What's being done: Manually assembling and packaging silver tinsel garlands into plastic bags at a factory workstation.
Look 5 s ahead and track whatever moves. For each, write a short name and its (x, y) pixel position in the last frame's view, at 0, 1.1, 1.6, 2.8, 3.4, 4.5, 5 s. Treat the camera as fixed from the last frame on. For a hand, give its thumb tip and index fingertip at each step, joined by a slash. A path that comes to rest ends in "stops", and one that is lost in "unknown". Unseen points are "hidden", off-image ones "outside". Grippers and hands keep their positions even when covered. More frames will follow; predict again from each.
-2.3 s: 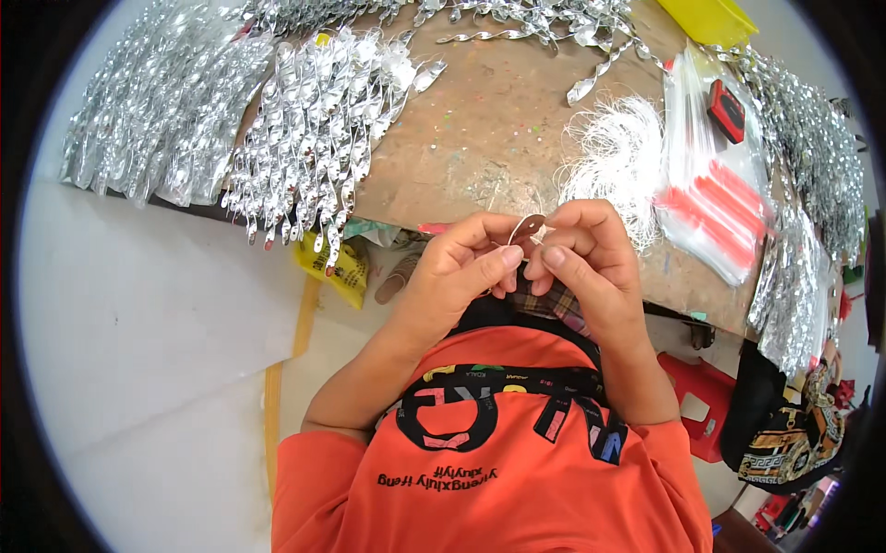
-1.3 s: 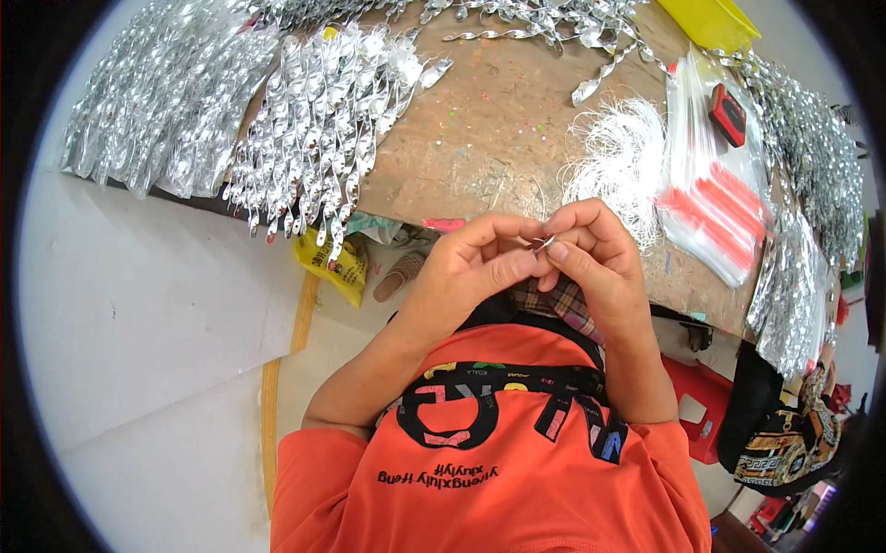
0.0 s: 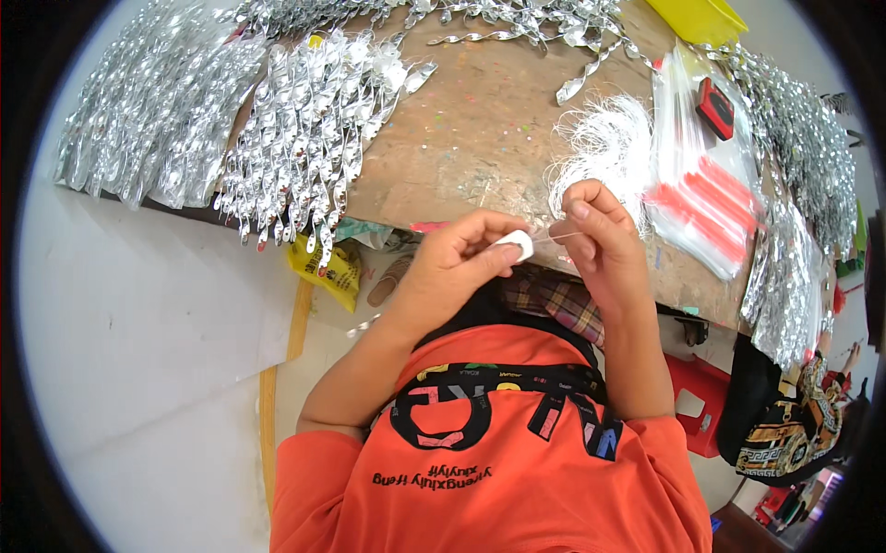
thin white string: (554, 238) (520, 247) (532, 238) (525, 245) (520, 249) (535, 250) (534, 248)
left hand: (519, 253)/(526, 229) (509, 247)/(512, 250) (508, 254)/(508, 255) (513, 251)/(520, 242) (511, 259)/(513, 250) (518, 255)/(522, 249) (517, 253)/(521, 248)
right hand: (573, 202)/(569, 208) (537, 224)/(529, 225) (561, 217)/(558, 201) (537, 252)/(539, 247) (534, 252)/(536, 241) (545, 251)/(549, 246) (580, 218)/(571, 221)

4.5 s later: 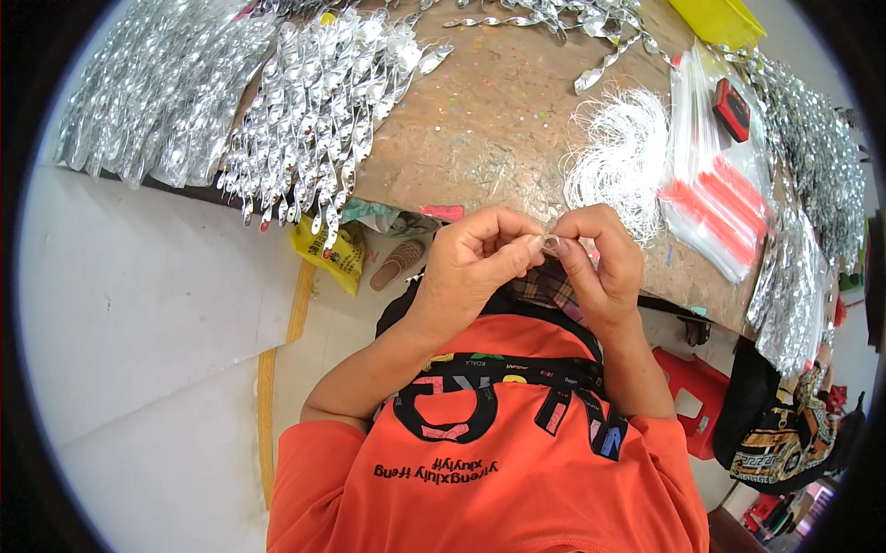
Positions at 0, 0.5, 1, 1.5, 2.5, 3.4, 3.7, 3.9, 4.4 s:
left hand: (533, 244)/(537, 238) (532, 241)/(535, 237) (520, 233)/(525, 230) (521, 238)/(528, 233) (531, 246)/(535, 240) (326, 69)/(317, 65) (332, 59)/(320, 44) (328, 74)/(315, 53) (403, 143)/(409, 118)
right hand: (560, 241)/(564, 236) (599, 209)/(589, 212) (628, 209)/(616, 199) (564, 236)/(559, 222) (575, 218)/(572, 213) (605, 201)/(599, 177) (601, 194)/(595, 174) (614, 146)/(610, 128) (605, 93)/(595, 86)

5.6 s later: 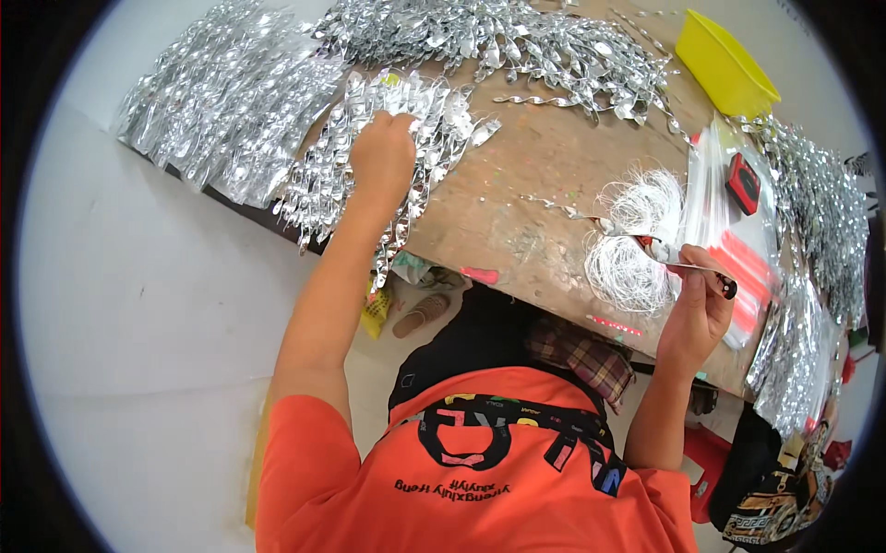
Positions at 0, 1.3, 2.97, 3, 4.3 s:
twisted silver foil strip: (640, 241) (518, 281) (532, 287) stops
thin white string: hidden hidden (603, 294) (601, 291) (547, 290)
left hand: (402, 134)/(410, 121) (516, 292)/(523, 281) (553, 311)/(554, 294) (556, 311)/(558, 294) (553, 305)/(553, 304)
right hand: (699, 274)/(701, 257) (589, 247)/(592, 245) (610, 293)/(609, 299) (606, 292)/(604, 297) (590, 300)/(587, 276)

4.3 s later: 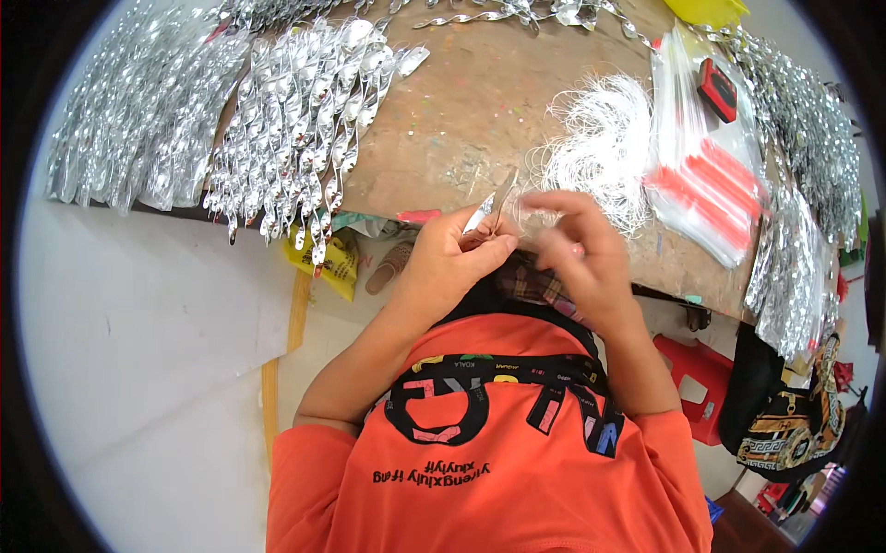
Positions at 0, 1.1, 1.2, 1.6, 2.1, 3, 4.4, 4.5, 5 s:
twisted silver foil strip: (475, 225) (498, 240) (499, 240) (500, 243) (509, 261) (519, 250) hidden hidden hidden
thin white string: (504, 225) (513, 224) (513, 224) (524, 217) (543, 255) (546, 245) (521, 263) (522, 256) (524, 252)
left hand: (513, 242)/(514, 240) (519, 261)/(513, 235) (519, 262)/(514, 236) (522, 265)/(515, 237) (522, 286)/(531, 244) (548, 260)/(546, 228) (503, 313)/(517, 282) (511, 281)/(521, 259) (504, 263)/(505, 256)
right hand: (558, 230)/(550, 203) (578, 223)/(579, 219) (579, 221)/(579, 218) (566, 227)/(567, 229) (558, 253)/(560, 245) (560, 231)/(554, 229) (549, 224)/(543, 231) (542, 232)/(536, 240) (545, 239)/(535, 227)

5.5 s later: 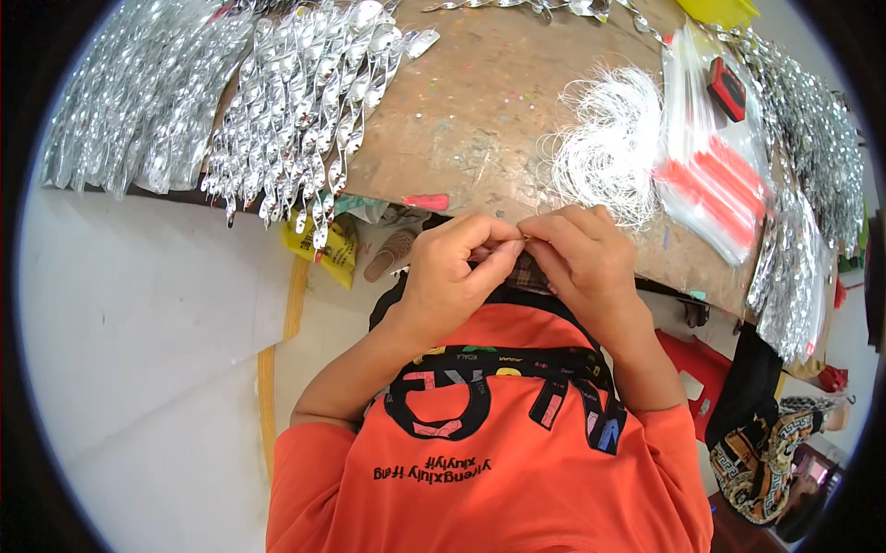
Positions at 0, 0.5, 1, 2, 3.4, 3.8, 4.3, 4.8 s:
thin white string: (525, 239) (533, 236) (541, 231) (529, 240) (531, 239) (527, 233) (535, 238) (534, 234)
left hand: (513, 248)/(511, 241) (520, 241)/(525, 229) (521, 235)/(528, 228) (516, 241)/(519, 235) (513, 236)/(517, 232) (513, 231)/(518, 231) (518, 229)/(523, 235) (523, 236)/(528, 241)
right hand: (543, 244)/(535, 228) (549, 234)/(550, 229) (546, 235)/(544, 230) (540, 230)/(540, 227) (540, 246)/(542, 232) (541, 245)/(543, 225) (571, 217)/(566, 207) (546, 237)/(546, 232)

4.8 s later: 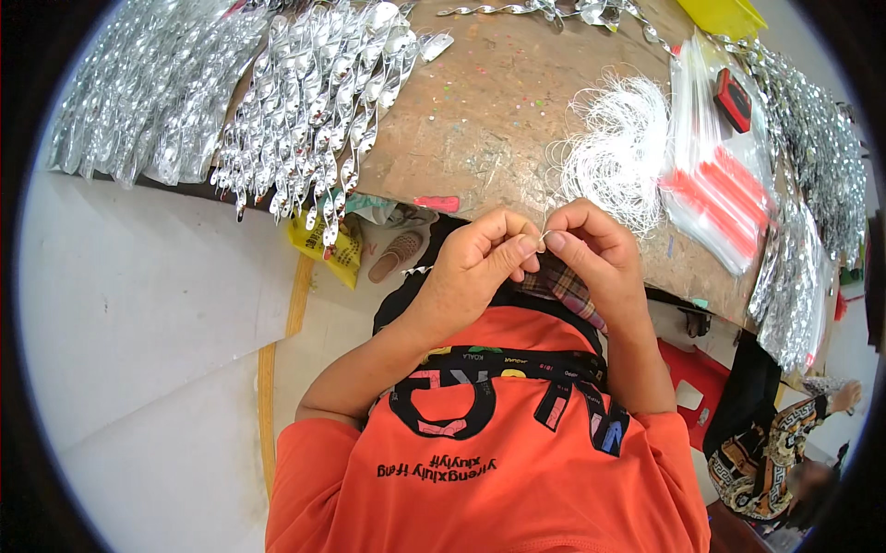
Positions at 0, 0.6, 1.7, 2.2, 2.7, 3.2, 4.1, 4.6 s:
twisted silver foil strip: (418, 271) hidden (414, 269) (415, 273) (414, 271) (414, 267) (493, 278) (495, 283)
left hand: (532, 238)/(537, 244) (516, 237)/(510, 234) (527, 231)/(531, 229) (530, 242)/(532, 243) (527, 248)/(532, 250) (524, 256)/(522, 248) (522, 232)/(524, 232) (521, 237)/(524, 236)
right hand: (554, 241)/(553, 236) (553, 229)/(552, 228) (553, 237)/(553, 235) (553, 241)/(553, 239) (549, 251)/(547, 251) (545, 248)/(547, 235) (545, 240)/(552, 232) (540, 236)/(539, 225)

